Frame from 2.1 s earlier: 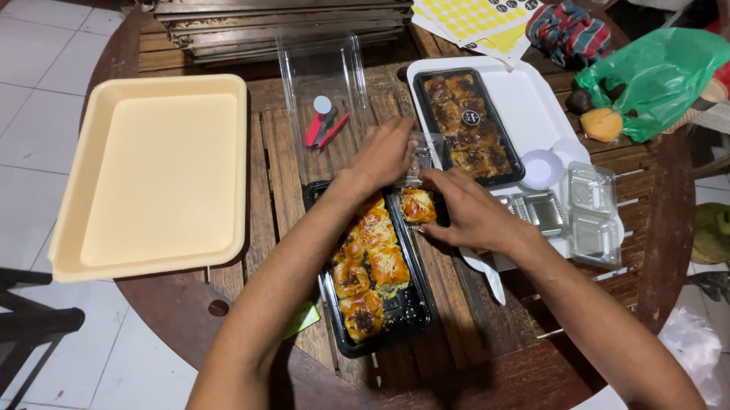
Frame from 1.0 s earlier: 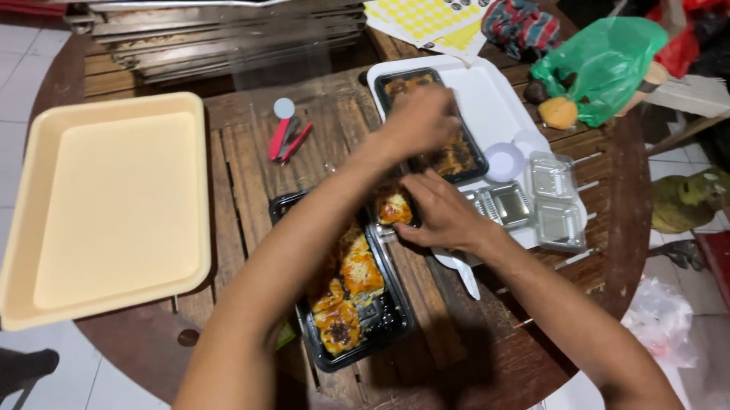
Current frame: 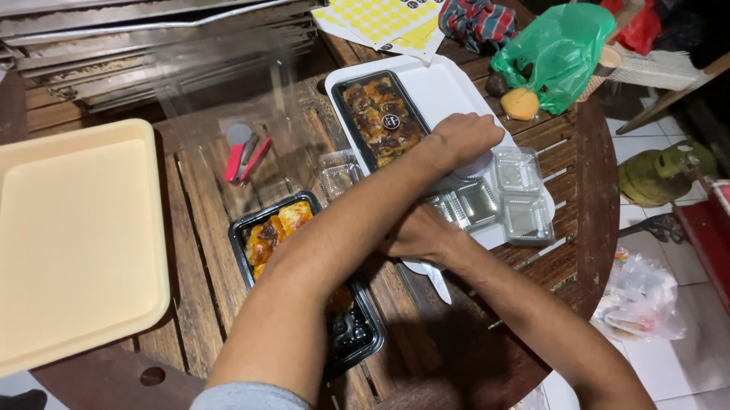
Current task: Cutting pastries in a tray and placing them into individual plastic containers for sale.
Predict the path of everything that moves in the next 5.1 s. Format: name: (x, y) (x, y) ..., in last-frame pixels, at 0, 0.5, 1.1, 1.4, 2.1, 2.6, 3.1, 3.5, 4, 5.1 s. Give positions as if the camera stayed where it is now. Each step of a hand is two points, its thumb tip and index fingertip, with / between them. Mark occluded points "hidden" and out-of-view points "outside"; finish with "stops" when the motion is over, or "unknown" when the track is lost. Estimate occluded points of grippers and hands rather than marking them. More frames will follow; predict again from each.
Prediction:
cheese-topped pastry piece: hidden hidden (361, 219) (356, 221) (346, 219) (343, 228) hidden hidden hidden hidden
small clear clamshell container: (341, 180) (337, 176) (356, 211) (351, 216) (337, 199) (333, 205) (321, 197) stops
stack of white paper liners: (473, 166) (479, 147) (417, 141) (340, 166) (257, 261) (272, 251) (256, 282) (262, 286) stops
left hand: (484, 143)/(487, 144) (484, 149)/(489, 138) (415, 121)/(420, 131) (339, 146)/(351, 155) (271, 253)/(285, 213) (273, 238)/(292, 221) (273, 260)/(287, 242) (273, 263)/(287, 248) (273, 265)/(289, 254) (269, 259)/(289, 251)
right hand: (363, 248)/(366, 218) (368, 237)/(375, 226) (363, 239)/(359, 205) (358, 239)/(355, 204) (358, 235)/(350, 205) (355, 243)/(345, 209) (301, 276)/(291, 285) (299, 286)/(293, 283) (301, 280)/(292, 279) (316, 283)/(297, 276)

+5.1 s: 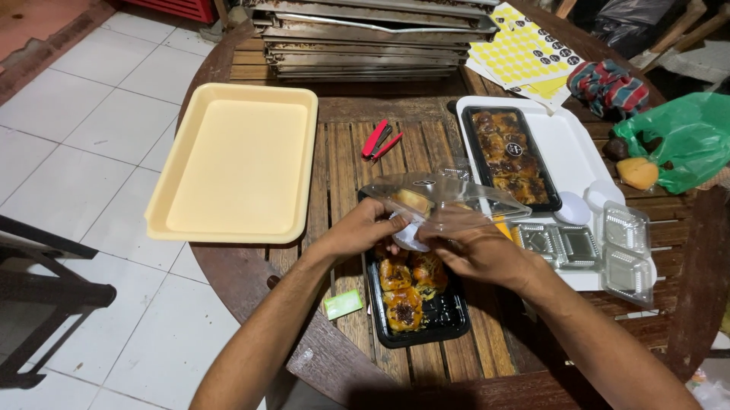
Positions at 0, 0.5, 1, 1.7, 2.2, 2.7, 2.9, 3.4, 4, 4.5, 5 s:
stack of white paper liners: (409, 232) (404, 236) (402, 235) (392, 234) (353, 236) (289, 212) (279, 214) stops
single white paper liner: hidden hidden hidden hidden (371, 227) (387, 211) (393, 207) (419, 208) (424, 196) (426, 196) (423, 187)
left hand: (408, 217)/(416, 219) (400, 211)/(405, 222) (400, 214)/(405, 221) (393, 255)/(400, 213) (356, 256)/(361, 219) (299, 229)/(283, 191) (292, 227)/(267, 191) (420, 215)/(415, 191) (427, 227)/(419, 188) (440, 223)/(429, 218) (433, 216)/(432, 172)
right hand: (437, 249)/(420, 240) (429, 250)/(417, 243) (404, 236)/(411, 237) (401, 237)/(396, 226) (396, 230)/(365, 216) (411, 207)/(385, 195) (418, 208)/(395, 197) (444, 222)/(431, 216) (474, 239)/(469, 202) (460, 240)/(452, 195) (465, 235)/(459, 192)

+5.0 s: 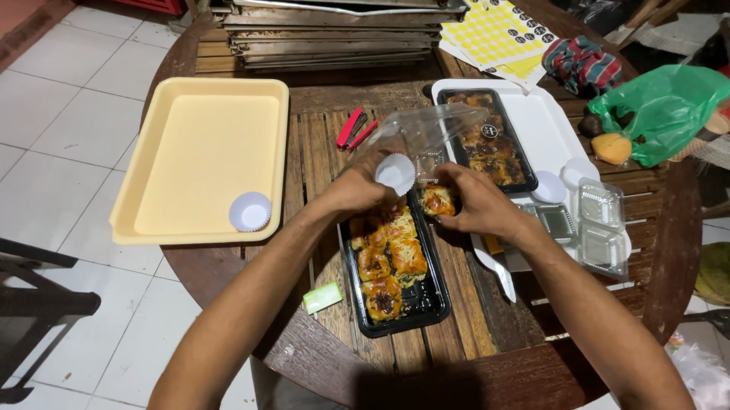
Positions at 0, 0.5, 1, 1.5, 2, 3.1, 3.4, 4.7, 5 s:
cheese-topped pastry piece: (438, 202) (455, 199) (420, 193) (413, 202) (409, 206) (457, 194) (461, 195) (447, 200) (453, 190)
single white paper liner: (395, 174) (398, 175) (398, 192) (407, 207) (405, 210) (459, 206) (461, 200) (447, 202) (451, 192)
clear lid of black pastry box: (420, 134) (420, 134) (420, 134) (420, 134) (420, 134) (420, 134) (420, 134) (428, 124) (400, 72)
left hand: (405, 203)/(404, 158) (421, 202)/(411, 160) (416, 226)/(412, 178) (408, 235)/(409, 181) (405, 237)/(403, 181) (482, 195)/(475, 183) (470, 184)/(474, 191) (441, 154)/(435, 164) (388, 135)/(384, 105)
right hand: (441, 220)/(433, 177) (460, 222)/(450, 174) (438, 211)/(419, 168) (427, 221)/(403, 172) (420, 228)/(400, 174) (454, 232)/(447, 171) (468, 222)/(463, 172) (448, 221)/(441, 174) (455, 213)/(447, 171)

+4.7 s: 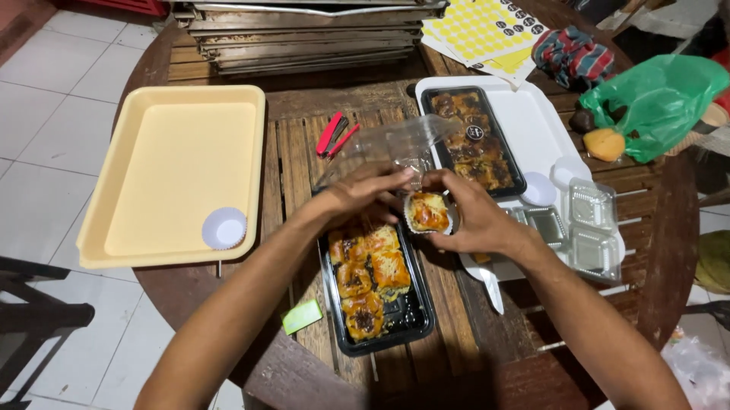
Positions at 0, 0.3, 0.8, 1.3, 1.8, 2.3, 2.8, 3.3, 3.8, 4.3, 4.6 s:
cheese-topped pastry piece: (428, 212) (435, 200) (434, 202) (363, 142) (363, 134) (363, 145) (404, 167) (434, 201) (427, 210) stops
single white paper liner: (428, 214) (434, 202) (433, 204) (365, 146) (364, 137) (362, 149) (404, 169) (432, 204) (426, 212) stops
red stapler: (336, 136) (336, 136) (336, 136) (330, 137) (330, 129) (317, 114) (342, 133) (336, 137) stops
clear lid of black pastry box: (388, 146) (355, 89) (343, 106) (327, 105) (327, 105) (327, 105) (323, 130) (340, 134) (344, 130) stops
left hand: (416, 167)/(414, 173) (362, 146)/(358, 113) (329, 130)/(328, 115) (302, 129)/(317, 115) (324, 152)/(318, 146) (311, 141)/(296, 116) (326, 158)/(318, 122) (397, 156)/(394, 141) (409, 159)/(402, 145) (417, 157)/(411, 152) (415, 156)/(410, 152)
right hand: (429, 234)/(420, 185) (438, 223)/(428, 179) (440, 224)/(427, 182) (363, 171)/(357, 118) (362, 163)/(360, 110) (362, 168)/(359, 124) (402, 193)/(398, 138) (440, 229)/(428, 181) (434, 231)/(419, 186) stops

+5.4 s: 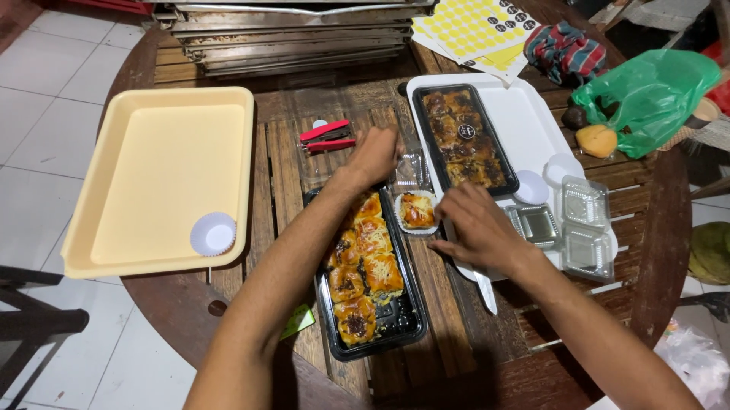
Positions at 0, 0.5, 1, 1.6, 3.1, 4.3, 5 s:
cheese-topped pastry piece: (417, 211) (418, 199) (415, 191) (407, 192) (383, 246) (364, 280) (354, 286)
small clear clamshell container: (414, 190) (413, 181) (410, 172) (405, 173) (374, 223) (352, 256) (342, 256)
single white paper liner: (416, 212) (416, 202) (414, 192) (407, 193) (383, 247) (361, 282) (353, 286)
left hand: (402, 154)/(396, 150) (398, 148)/(397, 141) (394, 154)/(392, 141) (396, 148)/(395, 136) (360, 185)/(357, 172) (314, 233)/(358, 212) (303, 244)/(345, 220)
right hand: (435, 245)/(440, 222) (436, 227)/(444, 225) (430, 209)/(439, 216) (425, 210)/(434, 223) (402, 270)/(432, 295) (384, 311)/(412, 336) (382, 274)/(388, 265)

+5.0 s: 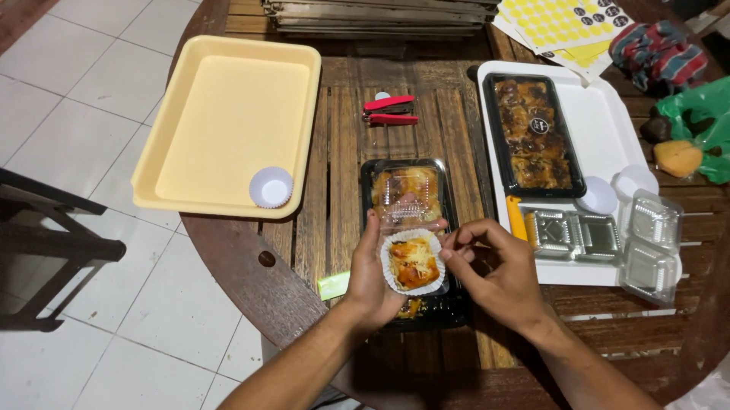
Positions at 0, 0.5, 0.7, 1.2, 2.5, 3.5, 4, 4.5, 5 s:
left hand: (372, 211)/(412, 194) (376, 215)/(417, 200) (370, 213)/(411, 197) (361, 208)/(406, 194) (360, 203)/(413, 209) (361, 202)/(405, 187) (372, 204)/(419, 189) (384, 207)/(423, 207) (380, 207)/(425, 206)
right hand: (445, 254)/(453, 247) (444, 260)/(453, 246) (441, 260)/(452, 244) (445, 259)/(455, 251) (412, 298)/(415, 246) (423, 278)/(438, 220) (457, 237)/(456, 226) (464, 198)/(461, 166) (449, 203)/(452, 190)

